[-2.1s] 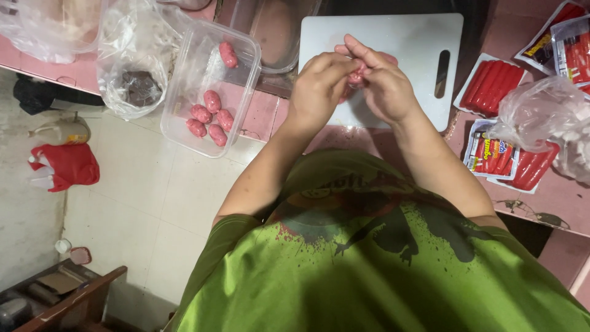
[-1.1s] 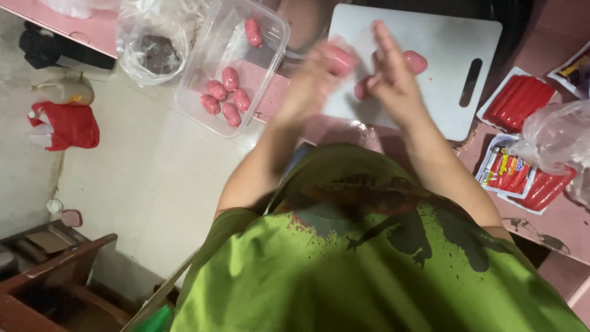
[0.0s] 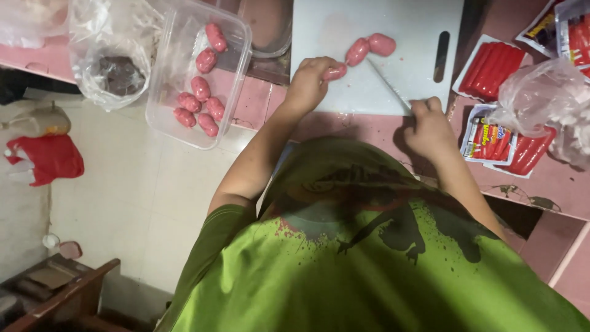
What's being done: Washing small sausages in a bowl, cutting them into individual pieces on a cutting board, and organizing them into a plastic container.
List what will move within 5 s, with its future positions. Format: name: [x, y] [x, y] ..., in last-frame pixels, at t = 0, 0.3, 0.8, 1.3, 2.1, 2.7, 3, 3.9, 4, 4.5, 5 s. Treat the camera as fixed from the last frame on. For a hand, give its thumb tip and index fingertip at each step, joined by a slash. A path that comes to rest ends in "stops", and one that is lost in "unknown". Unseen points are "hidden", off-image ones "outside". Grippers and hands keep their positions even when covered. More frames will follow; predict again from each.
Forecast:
black-handled kitchen knife: [398, 96] [374, 81] [364, 82] [362, 88] [366, 92] [384, 103] [411, 87] [367, 86] [366, 86] [368, 89] [386, 108]
small pink sausage: [334, 72] [339, 71] [336, 75] [338, 79] [331, 71] [270, 55] [258, 56] [222, 61] stops
small pink sausage: [357, 52] [357, 52] [357, 52] [357, 52] [357, 52] [357, 52] [357, 52] [341, 75] [341, 74] [341, 69] [327, 60]
left hand: [321, 79]/[339, 67] [346, 75]/[347, 65] [344, 76]/[342, 71] [346, 77]/[344, 73] [339, 70]/[336, 62] [261, 47]/[258, 34] [245, 39]/[240, 20] [346, 75]/[340, 75] [346, 75]/[339, 76] [347, 71]/[342, 69] [329, 55]/[335, 49]
right hand: [412, 129]/[409, 107] [388, 94]/[390, 98] [374, 92]/[377, 98] [370, 102]/[370, 100] [377, 109]/[375, 105] [394, 116]/[401, 118] [417, 103]/[424, 107] [373, 100]/[378, 101] [375, 102]/[375, 101] [375, 107]/[377, 105] [396, 122]/[399, 125]

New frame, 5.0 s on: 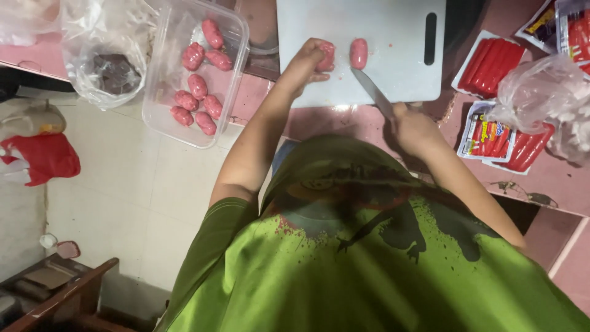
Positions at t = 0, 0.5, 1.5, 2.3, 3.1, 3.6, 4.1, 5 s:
clear plastic container: [196, 71] [196, 71] [196, 71] [208, 75] [239, 52] outside outside outside
black-handled kitchen knife: [383, 105] [430, 69] [406, 104] stops
small pink sausage: [359, 53] [368, 38] hidden hidden hidden hidden hidden hidden
bunch of small pink sausages: [196, 104] [196, 104] [196, 104] [210, 101] [229, 86] outside outside outside
left hand: [326, 52]/[332, 46] [358, 57]/[370, 49] [147, 98]/[124, 92] [200, 130]/[206, 133] [209, 114]/[208, 109] outside outside outside
right hand: [394, 119]/[397, 122] [428, 92]/[435, 78] [396, 83]/[442, 37] outside unknown

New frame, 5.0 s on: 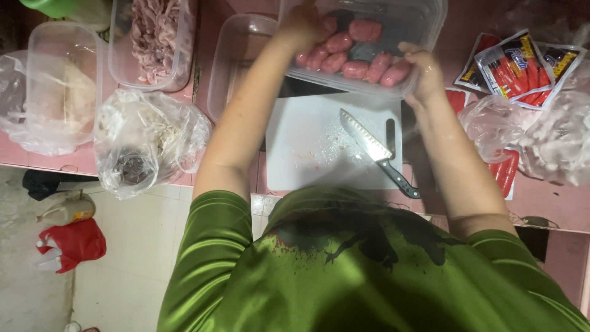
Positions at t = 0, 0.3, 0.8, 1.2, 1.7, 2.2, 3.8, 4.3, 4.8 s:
clear plastic container: [361, 44] [351, 46] [354, 47] [335, 39] [318, 35] [326, 37] [323, 36] [361, 36] [372, 39]
bunch of small pink sausages: [348, 55] [355, 59] [349, 61] [342, 53] [338, 48] [346, 51] [327, 53] [345, 56] [361, 59]
left hand: [328, 25]/[321, 15] [342, 63]/[328, 35] [331, 22]/[338, 32] [326, 8]/[327, 26] [330, 66]/[311, 27] [284, 29]/[282, 16] [307, 1]/[316, 18] unknown
right hand: [409, 55]/[402, 49] [404, 58]/[393, 54] [407, 60]/[392, 81] [386, 54]/[376, 65] [369, 46]/[365, 61] [379, 48]/[374, 64] [371, 47]/[360, 48] [402, 51]/[393, 52] [417, 62]/[411, 63]

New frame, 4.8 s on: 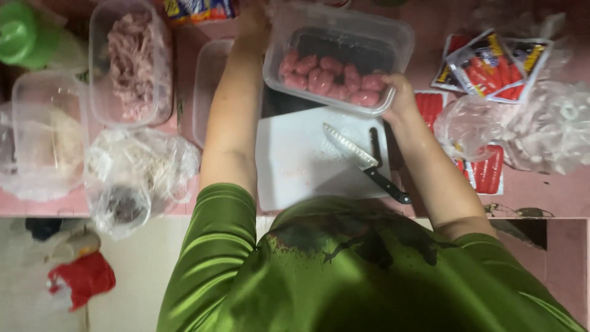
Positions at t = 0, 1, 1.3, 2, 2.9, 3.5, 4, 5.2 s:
clear plastic container: [338, 57] [314, 76] [302, 104] [309, 119] [244, 101] [222, 120] [217, 133] [240, 116]
bunch of small pink sausages: [330, 78] [314, 96] [305, 123] [316, 129] [265, 93] [242, 99] hidden [257, 112]
left hand: [273, 0]/[263, 5] [268, 83]/[257, 83] [252, 121]/[248, 99] [297, 112]/[276, 95] [246, 78]/[229, 72] [246, 84]/[218, 80] [231, 153]/[217, 95] [246, 88]/[226, 84]
right hand: [383, 77]/[378, 78] [364, 89]/[359, 90] [354, 118]/[348, 113] [343, 128]/[363, 76] [275, 91]/[276, 55] [250, 131]/[229, 83] [226, 153]/[213, 107] [272, 124]/[274, 73]

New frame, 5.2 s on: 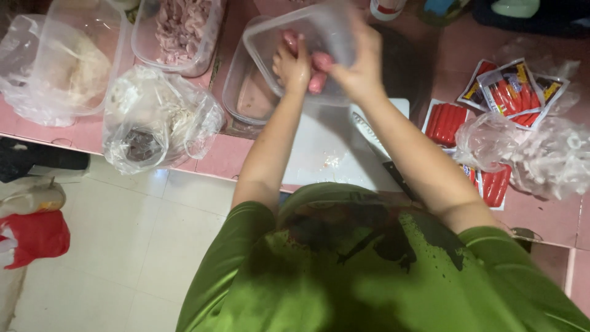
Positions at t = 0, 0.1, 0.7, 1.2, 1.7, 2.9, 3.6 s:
clear plastic container: [302, 53] [322, 56] [335, 90] [317, 76] [291, 50] [305, 110] [297, 156]
bunch of small pink sausages: [310, 63] [314, 69] [344, 109] [331, 81] [316, 56] [314, 128] [292, 165]
left hand: [303, 40]/[279, 36] [314, 46]/[293, 34] [282, 73]/[286, 64] [332, 69]/[305, 51] [311, 48]/[288, 35] [225, 152]/[223, 143] [228, 168]/[223, 155]
right hand: [328, 70]/[348, 17] [358, 71]/[386, 33] [387, 107]/[389, 76] [351, 81]/[371, 35] [311, 79]/[308, 21] [358, 114]/[351, 94] [353, 157]/[345, 159]

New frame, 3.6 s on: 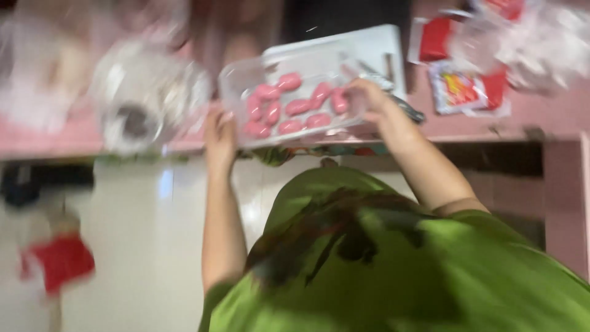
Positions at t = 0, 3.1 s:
clear plastic container: [293, 95] outside
bunch of small pink sausages: [290, 106] outside
left hand: [227, 121]/[220, 110] [302, 102]/[273, 80]
right hand: [349, 82]/[341, 88] outside

